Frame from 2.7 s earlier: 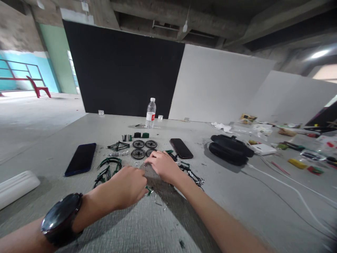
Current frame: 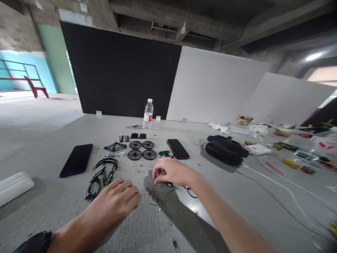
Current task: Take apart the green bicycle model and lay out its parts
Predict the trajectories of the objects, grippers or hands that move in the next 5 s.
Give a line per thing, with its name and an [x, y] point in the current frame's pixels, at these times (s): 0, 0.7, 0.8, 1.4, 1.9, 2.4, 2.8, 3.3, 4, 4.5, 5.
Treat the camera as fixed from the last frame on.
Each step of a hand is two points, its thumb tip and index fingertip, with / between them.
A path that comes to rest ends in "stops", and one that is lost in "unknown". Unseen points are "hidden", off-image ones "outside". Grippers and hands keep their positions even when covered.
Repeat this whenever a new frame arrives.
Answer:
thin metal rod: hidden [147, 184] [147, 183] [134, 172] [134, 178] [130, 178] [129, 177] [127, 176] [125, 177] [126, 173] [126, 173]
left hand: [135, 201]/[140, 201] [135, 204]/[138, 204] [136, 205]/[138, 205] [137, 207]/[136, 207] [136, 206]/[135, 209] [136, 206]/[134, 210] [136, 206]/[135, 209] [136, 205]/[134, 209] [135, 207]/[133, 211] stops
right hand: [155, 183]/[156, 180] [146, 182]/[149, 182] [146, 178]/[148, 180] [136, 168]/[136, 171] [134, 169]/[131, 169] [138, 179]/[128, 178] [139, 178]/[127, 177] [132, 175]/[127, 176] [131, 175]/[126, 175] [148, 185]/[150, 185] [150, 179]/[153, 180]

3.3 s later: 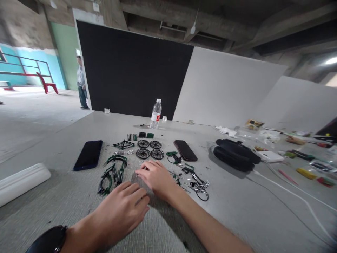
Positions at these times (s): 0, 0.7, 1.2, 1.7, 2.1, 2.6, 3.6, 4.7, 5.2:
right hand: [141, 174]/[136, 174] [140, 174]/[135, 174] [158, 185]/[159, 185] [159, 179]/[162, 180] [169, 186]/[172, 186] [177, 197]/[178, 192] [155, 172]/[158, 174] [166, 172]/[170, 174] [176, 173]/[176, 173]

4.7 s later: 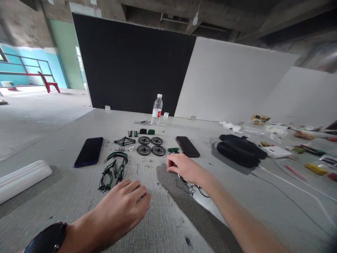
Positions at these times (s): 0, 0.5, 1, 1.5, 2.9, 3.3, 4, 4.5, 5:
thin silver rod: hidden hidden hidden hidden hidden hidden [173, 165] [169, 165] [165, 169]
right hand: [168, 169]/[172, 170] [178, 170]/[179, 169] [166, 173]/[163, 171] [167, 170]/[168, 167] [163, 168]/[165, 164] [162, 170]/[164, 165] [172, 165]/[176, 167] [171, 159]/[173, 162] [166, 167]/[167, 169]

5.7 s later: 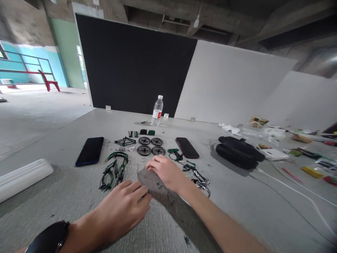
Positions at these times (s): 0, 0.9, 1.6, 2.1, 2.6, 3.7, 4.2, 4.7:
left hand: [145, 205]/[145, 206] [144, 191]/[136, 171] [144, 194]/[138, 170] [141, 196]/[137, 170] stops
right hand: [152, 167]/[146, 171] [146, 178]/[140, 172] [145, 177]/[137, 169] stops

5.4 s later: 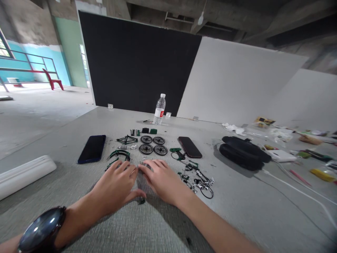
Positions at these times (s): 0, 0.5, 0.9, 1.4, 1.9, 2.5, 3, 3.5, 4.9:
thin silver rod: hidden [161, 169] [162, 169] hidden hidden hidden [161, 173] [162, 173] [172, 172]
right hand: [145, 175]/[138, 167] [167, 161]/[164, 163] [165, 169]/[167, 172] [155, 170]/[153, 174] [161, 164]/[155, 165] [160, 179]/[151, 178] [171, 170]/[159, 171] [173, 170]/[160, 174] [176, 170]/[172, 173]

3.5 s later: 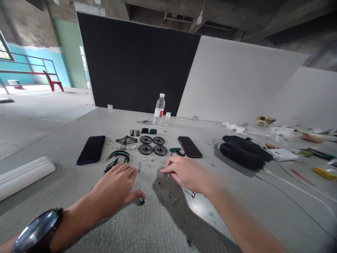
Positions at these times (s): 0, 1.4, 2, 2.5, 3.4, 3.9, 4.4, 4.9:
thin silver rod: [162, 174] [172, 173] [174, 170] [162, 169] stops
right hand: [173, 170]/[160, 174] [176, 170]/[172, 173] [176, 169]/[179, 173] [170, 162]/[165, 163] [169, 164]/[161, 162] stops

